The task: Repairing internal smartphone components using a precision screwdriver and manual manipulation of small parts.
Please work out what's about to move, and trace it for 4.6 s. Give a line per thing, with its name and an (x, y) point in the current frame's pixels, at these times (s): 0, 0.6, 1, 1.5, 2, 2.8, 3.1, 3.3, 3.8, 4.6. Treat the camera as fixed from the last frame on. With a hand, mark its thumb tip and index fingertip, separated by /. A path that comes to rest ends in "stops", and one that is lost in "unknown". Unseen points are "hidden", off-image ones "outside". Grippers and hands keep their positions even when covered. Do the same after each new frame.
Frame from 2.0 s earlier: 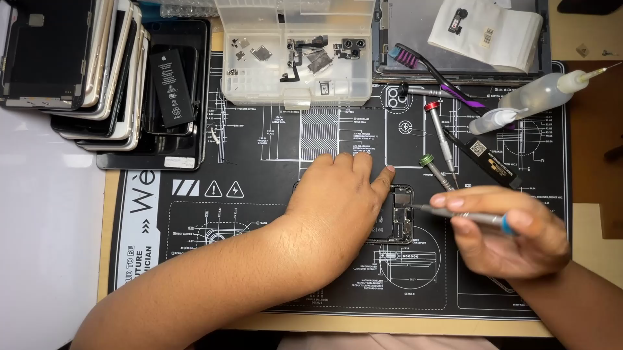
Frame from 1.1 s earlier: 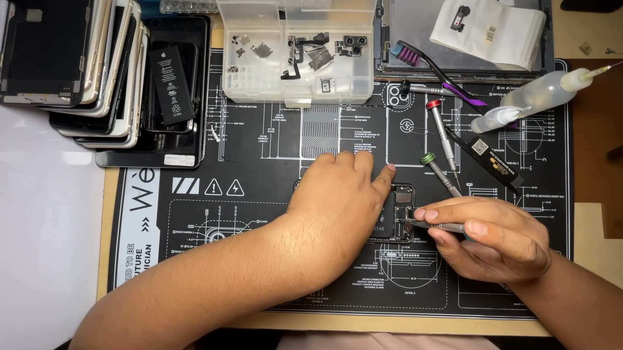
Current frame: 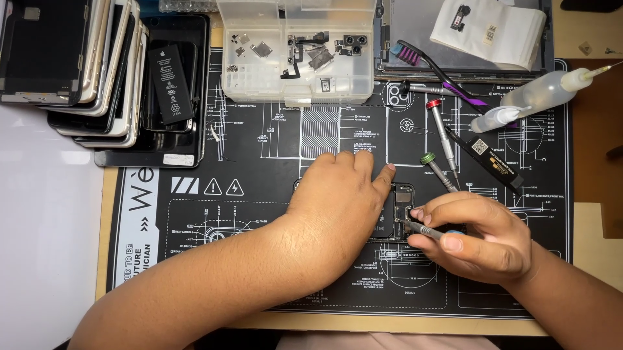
silver precision screwdriver with blue cap: (428, 232) (427, 231) (421, 231) (426, 231) (424, 231) (426, 232) (481, 197) (465, 178) (446, 178) (477, 157)
left hand: (365, 220)/(392, 164) (363, 223)/(392, 164) (368, 217)/(390, 165) (367, 219)/(388, 166) (367, 218)/(388, 164) (372, 215)/(387, 164) (380, 217)/(387, 165) (377, 219)/(386, 166) (372, 223)/(385, 166) (375, 217)/(386, 165)
right hand: (415, 240)/(447, 238) (414, 234)/(440, 235) (409, 239)/(438, 241) (420, 236)/(442, 238) (418, 236)/(441, 237) (416, 237)/(441, 237) (478, 209)/(455, 184) (440, 178)/(474, 151) (428, 176)/(439, 173) (465, 160)/(515, 118)

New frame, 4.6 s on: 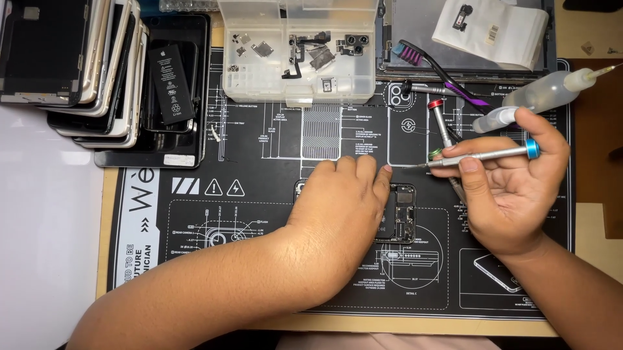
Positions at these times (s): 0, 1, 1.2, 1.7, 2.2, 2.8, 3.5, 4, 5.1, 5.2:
silver precision screwdriver with blue cap: (479, 157) (465, 153) (466, 153) (465, 153) (479, 195) (449, 214) (434, 219) (431, 216) (425, 215) (424, 216)
left hand: (376, 217)/(387, 166) (366, 219)/(389, 165) (364, 222)/(388, 165) (378, 217)/(388, 166) (380, 216)/(387, 166) (377, 216)/(386, 166) (361, 215)/(366, 196) (372, 233)/(378, 187) (370, 234)/(379, 183) (371, 233)/(380, 182)
right hand: (467, 161)/(518, 119) (455, 154)/(499, 105) (457, 153)/(500, 105) (456, 153)/(500, 104) (458, 197)/(525, 171) (435, 219)/(478, 200) (434, 225)/(454, 220) (425, 223)/(454, 214) (419, 218)/(444, 213) (416, 221)/(444, 215)

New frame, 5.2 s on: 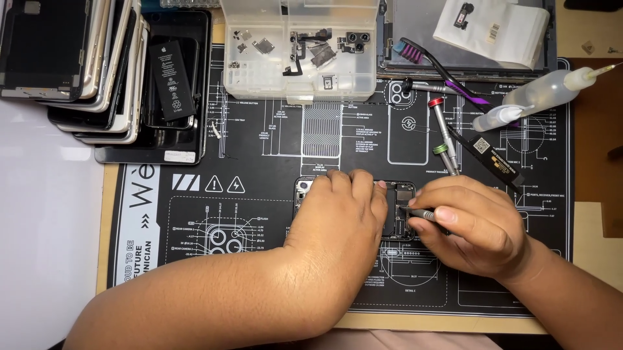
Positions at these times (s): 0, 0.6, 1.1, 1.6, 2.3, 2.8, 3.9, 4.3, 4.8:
silver precision screwdriver with blue cap: (424, 214) (436, 216) (438, 214) (439, 213) stops
left hand: (371, 231)/(380, 180) (312, 126)/(324, 123) (303, 83)/(311, 79) (297, 82)/(302, 80) (296, 70)/(296, 80) (308, 70)/(302, 74) (281, 74)/(287, 69) (301, 61)/(292, 64) (303, 70)/(297, 72)
right hand: (416, 219)/(444, 212) (428, 220)/(450, 210) (428, 218)/(454, 209) (428, 217)/(457, 205) (430, 215)/(460, 202) stops

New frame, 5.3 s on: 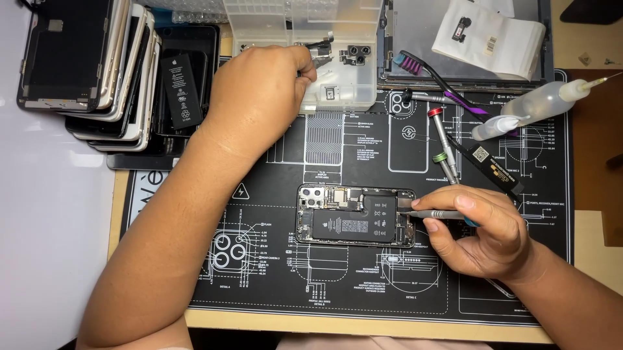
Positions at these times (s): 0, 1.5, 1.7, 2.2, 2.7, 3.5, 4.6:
silver precision screwdriver with blue cap: (439, 215) (439, 214) (440, 214) (449, 216) (455, 218) (473, 259) (430, 226)
black angled flex cable: (315, 45) (321, 43) (321, 42) (318, 44) (308, 55) stops
thin small metal bracket: hidden hidden (328, 77) (329, 80) (340, 75) (385, 188) (384, 189)
left hand: (299, 83)/(310, 82) (308, 70)/(297, 69) (308, 71)/(297, 68) (303, 80)/(298, 77) (328, 83)/(322, 71) (365, 180)/(378, 178) (368, 190)/(369, 181)
right hand: (430, 221)/(457, 203) (430, 220)/(457, 200) (429, 221)/(458, 201) (430, 222)/(504, 196) (433, 223)/(509, 205) (452, 246)/(447, 230) (403, 208)/(391, 187)

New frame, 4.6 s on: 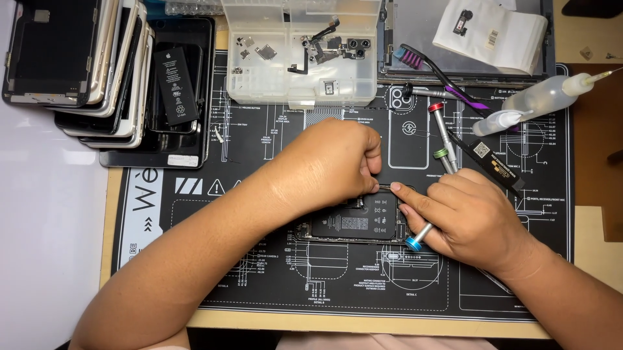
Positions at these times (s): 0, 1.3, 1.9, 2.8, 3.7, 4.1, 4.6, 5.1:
silver precision screwdriver with blue cap: (432, 224) (432, 226) (436, 221) (508, 265) (383, 81) (374, 84) (431, 111) (459, 124)
left hand: (369, 187)/(370, 179) (369, 183)/(373, 190) (367, 181)/(374, 188) (362, 180)/(375, 190) (364, 178)/(372, 189) (364, 178)/(371, 190) (368, 183)/(374, 193) (361, 177)/(374, 190)
right hand: (405, 205)/(393, 184) (415, 204)/(396, 183) (413, 201)/(402, 183) (489, 267)/(462, 226) (369, 88)/(363, 80) (366, 90)/(356, 80) (413, 117)/(412, 103) (438, 135)/(493, 76)

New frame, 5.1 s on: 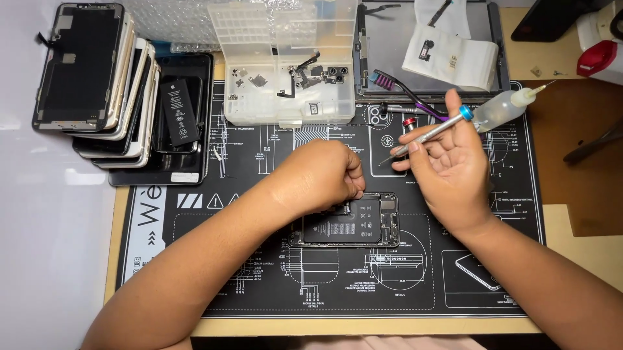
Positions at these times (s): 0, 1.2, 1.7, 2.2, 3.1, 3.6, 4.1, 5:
silver precision screwdriver with blue cap: (428, 135) (420, 140) (415, 142) (417, 142) (421, 143) (420, 140) (422, 142) (410, 191)
left hand: (347, 186)/(359, 198) (356, 193)/(368, 182) (357, 194)/(369, 181) (356, 191)/(371, 181) (356, 192)/(369, 182) (356, 193)/(369, 182) (355, 192)/(369, 182) (350, 190)/(362, 196)
right hand: (411, 146)/(452, 94) (402, 149)/(438, 99) (396, 156)/(429, 104) (397, 155)/(430, 103) (412, 151)/(439, 100) (413, 149)/(439, 98) (413, 150)/(442, 101) (398, 198)/(423, 175)

